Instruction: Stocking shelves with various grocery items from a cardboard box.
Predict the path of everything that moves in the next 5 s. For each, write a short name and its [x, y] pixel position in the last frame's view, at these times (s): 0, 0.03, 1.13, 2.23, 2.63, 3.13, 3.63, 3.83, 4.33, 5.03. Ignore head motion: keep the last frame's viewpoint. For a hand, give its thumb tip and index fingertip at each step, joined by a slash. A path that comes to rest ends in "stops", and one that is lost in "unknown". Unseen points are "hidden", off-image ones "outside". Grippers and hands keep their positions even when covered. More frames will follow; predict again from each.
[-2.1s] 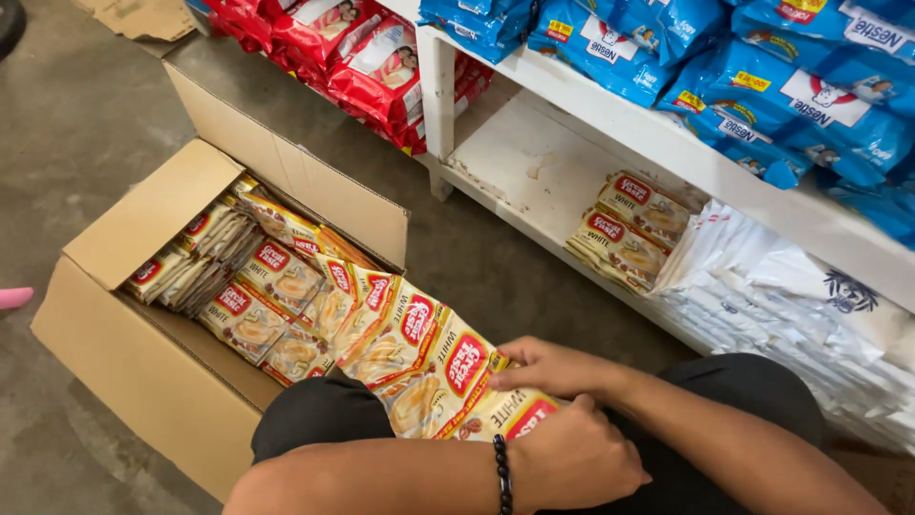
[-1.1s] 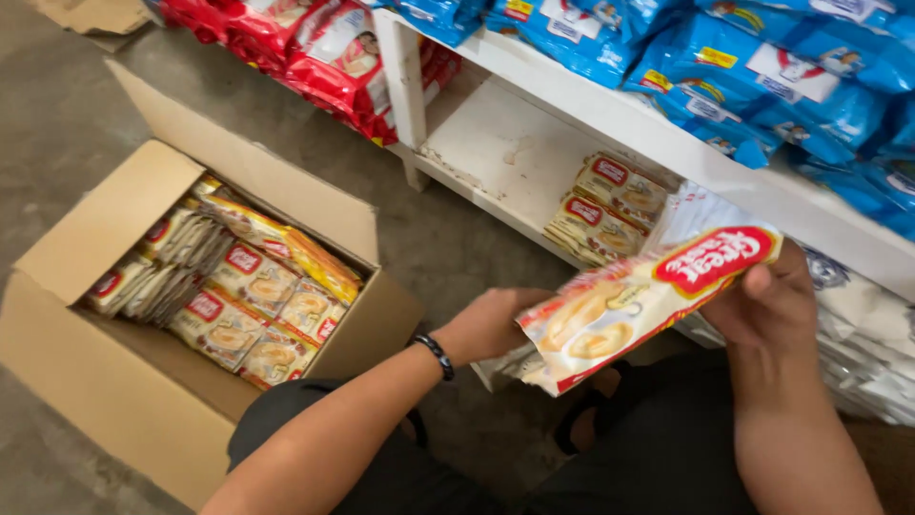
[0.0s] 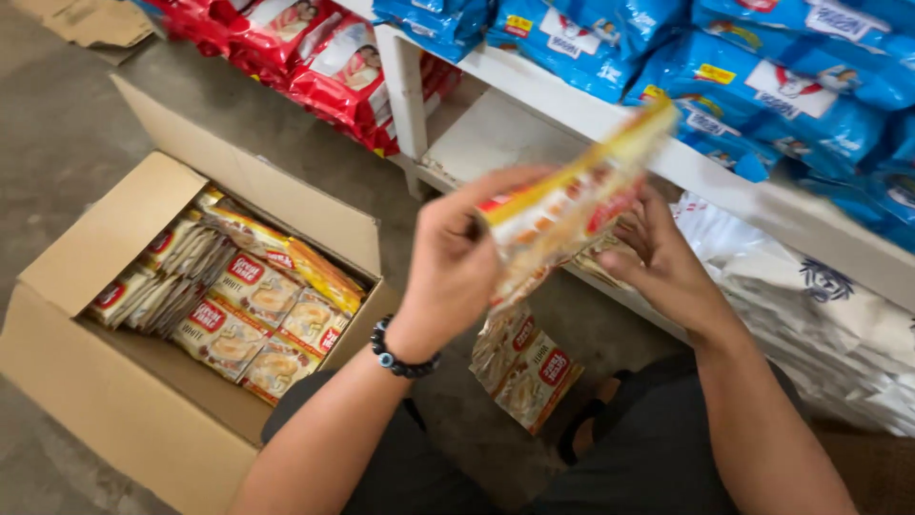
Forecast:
strip of Great Taste White coffee sachets: [550, 243] [553, 243] [534, 212] [342, 225] [414, 259] [545, 250] [552, 239] [560, 255] [557, 243] [379, 197]
left hand: [533, 217]/[549, 171] [537, 218]/[556, 179] [503, 197]/[492, 159] [168, 141]/[160, 124] [260, 139]/[243, 137] [471, 214]/[478, 193] [461, 209]/[503, 209] [556, 267]/[532, 214] [537, 262]/[529, 215] [279, 147]/[293, 123]
right hand: [597, 256]/[616, 183] [602, 254]/[615, 188] [602, 217]/[579, 204] [538, 382]/[516, 370] [633, 364]/[594, 304] [648, 252]/[654, 187] [616, 214]/[635, 168] [615, 211]/[636, 166] [648, 184]/[624, 171] [519, 325]/[506, 303]

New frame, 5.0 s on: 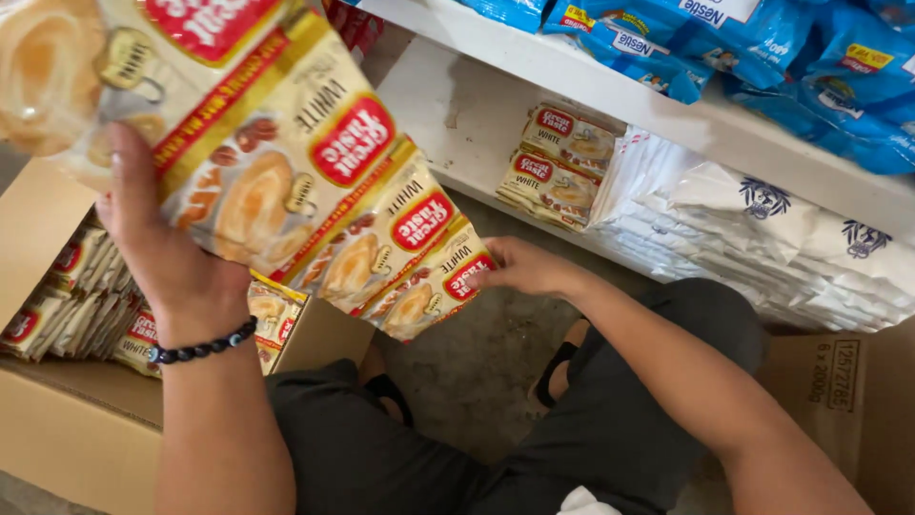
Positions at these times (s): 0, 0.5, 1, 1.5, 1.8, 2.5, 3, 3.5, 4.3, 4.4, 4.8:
strip of Great Taste White coffee sachets: [279, 179] [369, 208] [461, 201] [454, 197] [452, 205] [419, 329] [452, 254] [522, 219] [459, 236] [445, 239] [459, 223]
left hand: [120, 142]/[138, 110] [216, 140]/[213, 138] [396, 199]/[411, 184] [324, 163]/[395, 141] [362, 184]/[410, 182] [382, 195]/[430, 187] [348, 182]/[421, 174] [490, 229]/[439, 178] [406, 210]/[409, 204] [396, 215]/[402, 208] [424, 194]/[416, 180]
right hand: [470, 285]/[455, 265] [578, 214]/[545, 193] [557, 182]/[590, 87] [504, 226]/[495, 190] [494, 252]/[495, 179] [505, 248]/[473, 235] [542, 186]/[518, 168] [577, 170]/[565, 139] [525, 251]/[515, 229] [518, 256]/[509, 237] [516, 253]/[523, 213]

